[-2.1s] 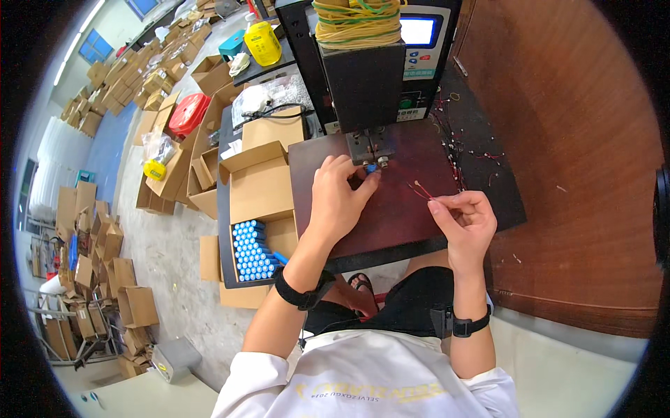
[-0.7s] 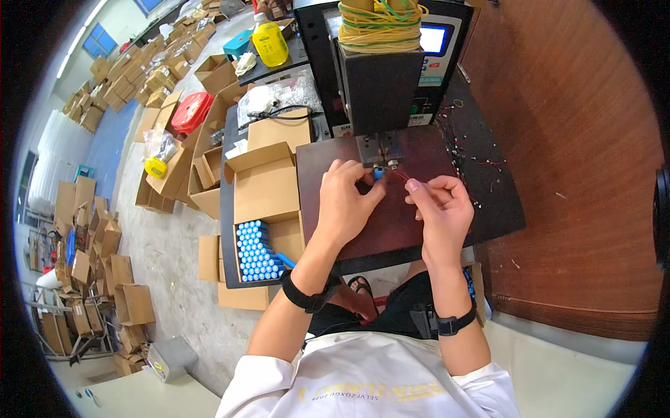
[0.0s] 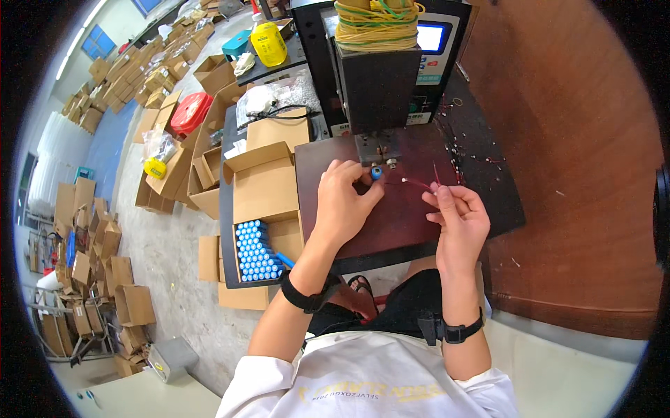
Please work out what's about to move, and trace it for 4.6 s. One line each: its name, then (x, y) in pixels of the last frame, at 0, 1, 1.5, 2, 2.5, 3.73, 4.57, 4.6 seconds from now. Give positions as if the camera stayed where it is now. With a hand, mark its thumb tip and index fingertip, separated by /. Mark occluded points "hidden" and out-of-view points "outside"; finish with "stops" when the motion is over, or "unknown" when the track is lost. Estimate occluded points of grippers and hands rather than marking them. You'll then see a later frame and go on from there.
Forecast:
blue cylindrical battery cell: (376, 173) (375, 173) (376, 173) (375, 172) (409, 229) hidden hidden hidden
blue cylindrical battery cell: (284, 260) (284, 260) (284, 260) (284, 260) (284, 260) (287, 263) (371, 175) (372, 173)
red and black connector wires: (421, 185) (394, 195) (384, 195) (384, 195) (437, 247) (471, 218) (428, 185) (428, 185)
left hand: (378, 183)/(366, 186) (379, 182)/(366, 175) (379, 181)/(368, 178) (379, 180)/(368, 176) (406, 230)/(408, 216) (283, 268)/(286, 258) (376, 182)/(363, 178) (379, 181)/(364, 178)
right hand: (442, 188)/(447, 187) (402, 201)/(417, 206) (392, 203)/(400, 210) (392, 202)/(401, 208) (447, 256)/(470, 268) (477, 225)/(488, 226) (438, 190)/(449, 189) (438, 189)/(449, 189)

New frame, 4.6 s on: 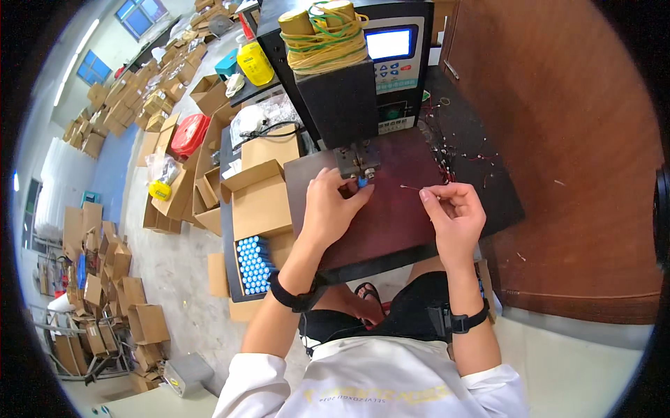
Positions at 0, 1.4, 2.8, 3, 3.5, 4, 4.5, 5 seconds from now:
blue cylindrical battery cell: (362, 182) (359, 180) (368, 185) (431, 225) hidden hidden hidden hidden
red and black connector wires: (416, 189) (395, 190) (384, 194) (449, 222) hidden hidden hidden hidden
red and black connector wires: hidden hidden hidden hidden hidden (467, 191) (496, 190) (429, 237)
left hand: (368, 189)/(354, 187) (365, 188)/(351, 184) (360, 196)/(360, 186) (352, 195)/(361, 185) (347, 192)/(355, 185) (347, 191)/(353, 185) (347, 192)/(354, 185) (429, 250)/(429, 242)
right hand: (426, 192)/(437, 191) (407, 189)/(419, 187) (393, 200)/(402, 198) (454, 227)/(463, 223) (481, 218)/(487, 214) (472, 198)/(476, 196) (503, 205)/(505, 198) (438, 250)/(443, 241)

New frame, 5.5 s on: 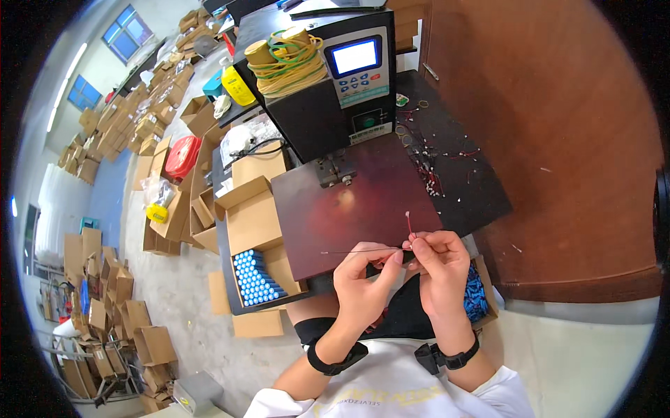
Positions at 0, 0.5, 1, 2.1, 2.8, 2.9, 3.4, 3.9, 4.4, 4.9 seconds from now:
blue cylindrical battery cell: hidden hidden (253, 255) (303, 218) (345, 189) (345, 189) (345, 188) (336, 194) (342, 191) (346, 190)
red and black connector wires: (408, 236) (401, 237) (401, 179) (401, 180) (404, 179) (404, 180) (404, 180) (387, 180) (380, 181) (370, 177)
left hand: (398, 256)/(397, 249) (352, 259)/(350, 252) (258, 252)/(249, 251) (300, 231)/(295, 215) (346, 199)/(336, 186) (346, 200)/(336, 190) (349, 196)/(332, 192) (344, 199)/(331, 195) (345, 197)/(334, 195) (352, 196)/(345, 195)
right hand: (417, 245)/(425, 237) (419, 230)/(429, 226) (415, 181)/(424, 177) (416, 183)/(425, 179) (420, 183)/(430, 179) (420, 182)/(430, 179) (420, 183)/(429, 180) (400, 184)/(412, 181) (396, 185)/(408, 183) (383, 180)/(393, 180)

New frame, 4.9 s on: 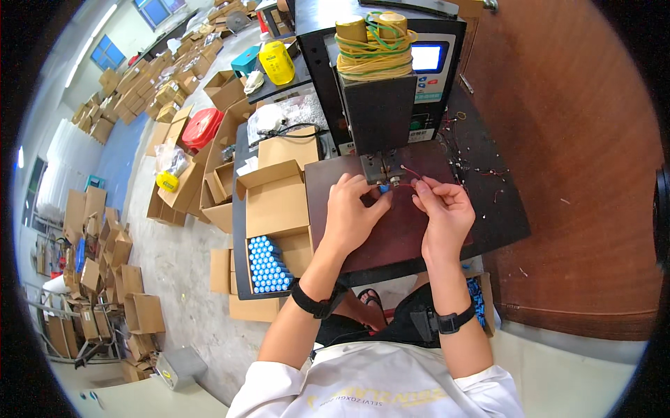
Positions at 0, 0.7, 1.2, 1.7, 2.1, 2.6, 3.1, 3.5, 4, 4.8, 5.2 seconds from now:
blue cylindrical battery cell: (383, 189) (383, 190) (481, 246) hidden hidden hidden hidden hidden hidden hidden hidden
blue cylindrical battery cell: hidden hidden hidden hidden (288, 281) (344, 220) (380, 187) (381, 187) (378, 193) (382, 187) (380, 187)
red and black connector wires: (410, 181) (408, 183) (501, 251) (521, 275) (472, 226) (436, 196) (437, 194) (436, 194) (434, 190) (403, 187) (402, 186)
left hand: (388, 196)/(381, 194) (387, 200)/(381, 189) (344, 227)/(340, 226) (298, 299)/(295, 288) (288, 291)/(287, 283) (335, 230)/(339, 216) (381, 196)/(371, 187) (381, 196)/(371, 187) (382, 200)/(365, 196) (385, 199)/(371, 198) (383, 197)/(371, 196)
right hand: (423, 186)/(433, 188) (421, 190)/(432, 192) (513, 256)/(522, 264) (523, 285)/(526, 285) (483, 233)/(487, 231) (451, 202)/(453, 204) (450, 200)/(453, 204) (449, 199)/(452, 203) (447, 194)/(454, 195) (416, 186)/(419, 186) (415, 185)/(418, 184)

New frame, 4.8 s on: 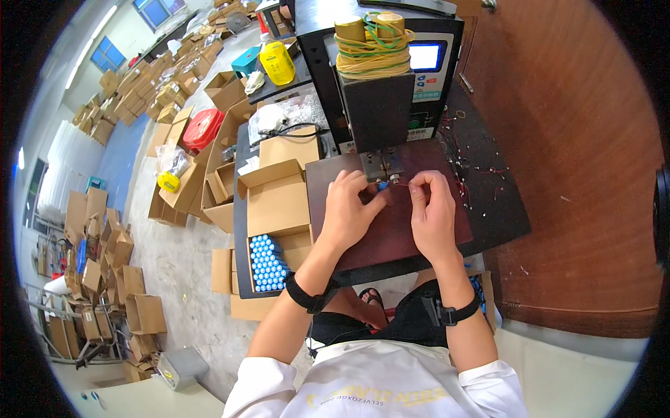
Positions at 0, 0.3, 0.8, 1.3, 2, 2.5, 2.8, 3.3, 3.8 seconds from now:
blue cylindrical battery cell: (382, 185) (380, 185) (464, 237) hidden hidden hidden hidden hidden hidden
red and black connector wires: (403, 185) (401, 184) (483, 245) hidden hidden hidden hidden hidden hidden
left hand: (385, 197)/(371, 196) (383, 195)/(371, 193) (369, 203)/(376, 190) (377, 202)/(367, 204) (381, 205)/(369, 203) (375, 204)/(366, 202) (377, 206)/(369, 203) (364, 196)/(368, 190) (359, 198)/(363, 193)
right hand: (416, 183)/(419, 184) (415, 182)/(417, 182) (493, 246)/(499, 242) (550, 225)/(554, 218) (440, 16)/(448, 1) unknown

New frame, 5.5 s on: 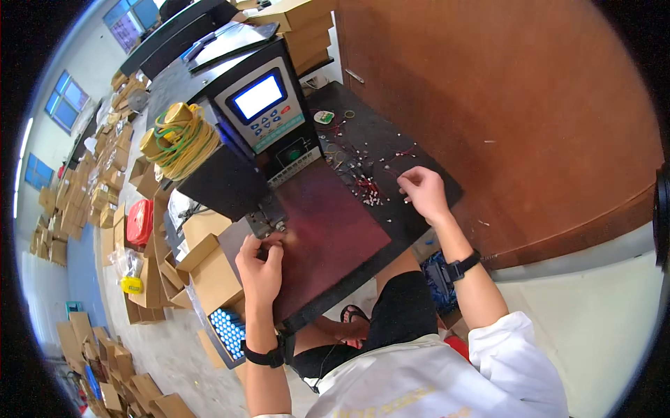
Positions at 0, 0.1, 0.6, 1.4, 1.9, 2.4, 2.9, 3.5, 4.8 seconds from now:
blue cylindrical battery cell: hidden hidden hidden (239, 311) (278, 245) (287, 229) (287, 227) (285, 230) (291, 227)
red and black connector wires: (396, 175) (404, 170) (392, 219) (341, 215) (346, 210) (343, 208) (343, 207) (315, 218) (308, 220)
left hand: (274, 246)/(276, 237) (275, 248)/(278, 239) (228, 305)/(224, 295) (239, 318)/(236, 315) (283, 256)/(272, 244) (294, 236)/(277, 236) (291, 233)/(273, 232) (294, 236)/(283, 239) (295, 233)/(286, 230)
right hand: (400, 180)/(401, 180) (411, 176)/(411, 175) (407, 219)/(407, 216) (353, 218)/(353, 214) (359, 212)/(359, 207) (357, 211)/(357, 206) (356, 210)/(356, 205) (326, 220)/(326, 215) (315, 218)/(319, 217)

